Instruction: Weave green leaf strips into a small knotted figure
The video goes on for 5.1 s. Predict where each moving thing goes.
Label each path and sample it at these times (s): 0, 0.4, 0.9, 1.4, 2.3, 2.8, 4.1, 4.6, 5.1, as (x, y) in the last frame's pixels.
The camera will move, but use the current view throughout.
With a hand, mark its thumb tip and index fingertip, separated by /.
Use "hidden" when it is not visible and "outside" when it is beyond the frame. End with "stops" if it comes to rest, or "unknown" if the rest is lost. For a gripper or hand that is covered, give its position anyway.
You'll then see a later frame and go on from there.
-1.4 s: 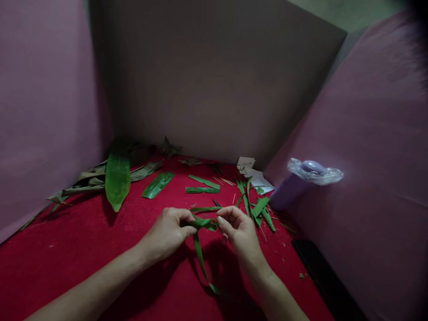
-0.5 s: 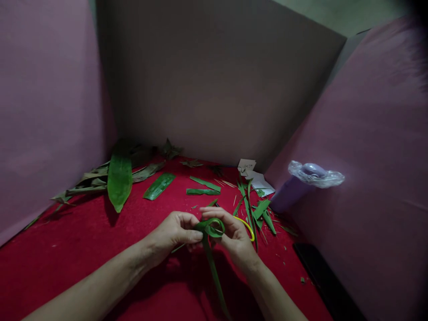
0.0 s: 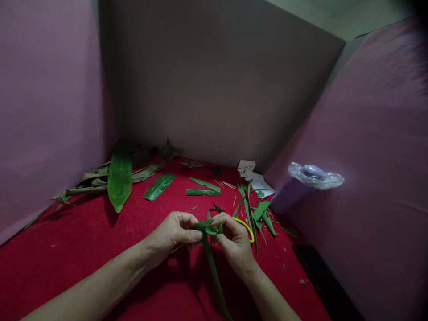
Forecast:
woven green leaf strip figure: (208, 228) (208, 232) (210, 234) (210, 233) (205, 222) (205, 223) (206, 225) (211, 260) (212, 269)
left hand: (204, 238)/(200, 236) (205, 241)/(202, 240) (206, 243)/(203, 245) (207, 244)/(202, 243) (206, 231)/(202, 230) (205, 230)/(204, 229) (206, 231)/(207, 230) (209, 248)/(214, 262) (213, 263)/(217, 268)
right hand: (211, 229)/(213, 231) (213, 235)/(213, 239) (211, 234)/(207, 227) (212, 232)/(213, 235) (215, 230)/(209, 223) (212, 230)/(209, 228) (230, 221)/(225, 217) (215, 243)/(215, 254) (223, 263)/(218, 261)

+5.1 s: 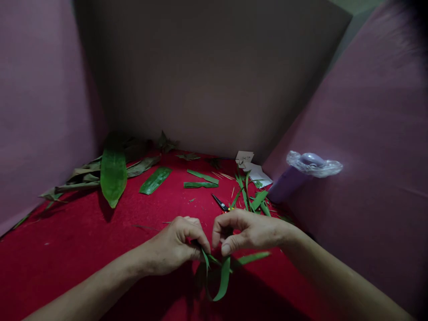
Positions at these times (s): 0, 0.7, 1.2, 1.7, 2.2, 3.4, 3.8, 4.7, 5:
woven green leaf strip figure: (210, 260) (213, 264) (209, 250) (209, 240) (210, 239) (203, 218) (204, 225) (208, 230) (209, 228)
left hand: (211, 254)/(215, 259) (206, 268)/(211, 260) (204, 254)/(207, 249) (204, 250)/(204, 244) (205, 249)/(205, 244) (205, 224)/(203, 223) (201, 228)/(205, 226) (208, 239)/(211, 228) (208, 237)/(211, 225)
right hand: (220, 254)/(216, 252) (222, 244)/(220, 248) (229, 248)/(224, 242) (228, 225)/(228, 241) (214, 225)/(214, 229) (227, 220)/(222, 215) (219, 228)/(213, 221) stops

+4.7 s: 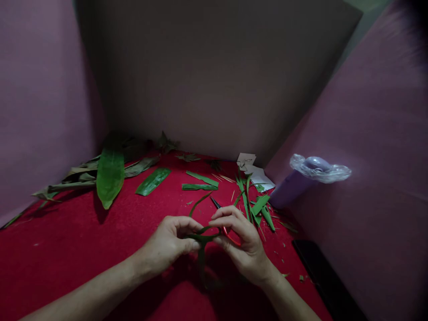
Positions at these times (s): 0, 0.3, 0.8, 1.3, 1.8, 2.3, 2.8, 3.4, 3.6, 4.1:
woven green leaf strip figure: (203, 237) (204, 235) (198, 234) (197, 228) (197, 231) (197, 229) (199, 226) (200, 228) stops
left hand: (203, 246)/(207, 234) (203, 245)/(207, 232) (198, 243)/(204, 234) (199, 238)/(202, 224) (197, 242)/(202, 235) (196, 237)/(202, 225) (197, 235)/(204, 218) (199, 237)/(206, 222) stops
right hand: (217, 236)/(211, 226) (215, 235)/(209, 229) (212, 223)/(204, 224) (215, 219)/(203, 222) (205, 236)/(211, 225) (212, 223)/(220, 231) (215, 214)/(216, 236) (216, 223)/(213, 216) (214, 232)/(212, 222) (232, 224)/(215, 210)

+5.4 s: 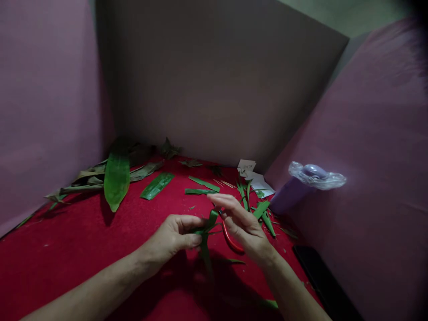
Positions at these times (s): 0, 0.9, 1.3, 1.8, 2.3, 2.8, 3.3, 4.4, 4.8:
left hand: (207, 241)/(214, 226) (206, 244)/(214, 232) (209, 241)/(215, 230) (209, 241)/(213, 230) (208, 235)/(211, 225) (206, 237)/(210, 219) (206, 233)/(210, 216) (206, 231)/(204, 221) (210, 242)/(202, 240)
right hand: (228, 216)/(215, 200) (229, 227)/(225, 221) (227, 230)/(225, 221) (221, 229)/(223, 221) (223, 231)/(216, 221) (217, 238)/(211, 223) (210, 232)/(212, 238) (208, 237)/(205, 242) (211, 234)/(209, 243)

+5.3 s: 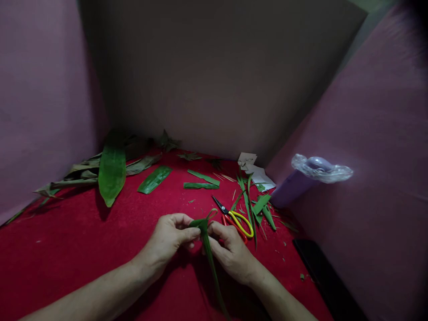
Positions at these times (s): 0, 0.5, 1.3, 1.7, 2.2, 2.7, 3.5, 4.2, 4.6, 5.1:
woven green leaf strip figure: (203, 226) (205, 224) (213, 239) (213, 238) (210, 232) (204, 228) (203, 231) (212, 235) stops
left hand: (204, 231)/(197, 231) (208, 232)/(200, 230) (209, 245)/(208, 248) (209, 242)/(211, 233) (204, 229)/(203, 228) (203, 228)/(197, 232) (203, 226)/(199, 228) (209, 239)/(205, 229) (206, 234)/(207, 234) (207, 237)/(209, 237)
right hand: (205, 236)/(204, 246) (207, 230)/(203, 234) (211, 236)/(207, 240) (214, 237)/(208, 238) (222, 235)/(210, 222) (217, 238)/(207, 240) (216, 241)/(205, 239) (216, 233)/(209, 234) (216, 236)/(210, 232) (220, 234)/(209, 230)

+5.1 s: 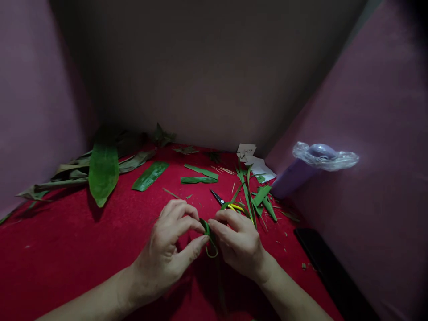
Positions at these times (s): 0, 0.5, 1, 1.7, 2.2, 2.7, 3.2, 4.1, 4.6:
woven green leaf strip figure: (209, 235) (205, 233) (206, 233) (208, 232) (207, 230) (206, 229) (207, 227) (202, 223) (199, 221)
left hand: (204, 235)/(206, 235) (200, 234)/(202, 239) (200, 229)/(198, 238) (198, 227)/(199, 237) (200, 227)/(199, 234) (202, 221)/(196, 229) (201, 221)/(195, 229) (200, 228)/(194, 225) (198, 224)/(189, 220)
right hand: (218, 230)/(206, 227) (217, 229)/(206, 227) (220, 228)/(208, 226) (210, 231)/(208, 230) (209, 230)/(209, 230) (206, 227)/(212, 229) (205, 227)/(211, 227) (205, 244)/(201, 246) (238, 217)/(232, 214)

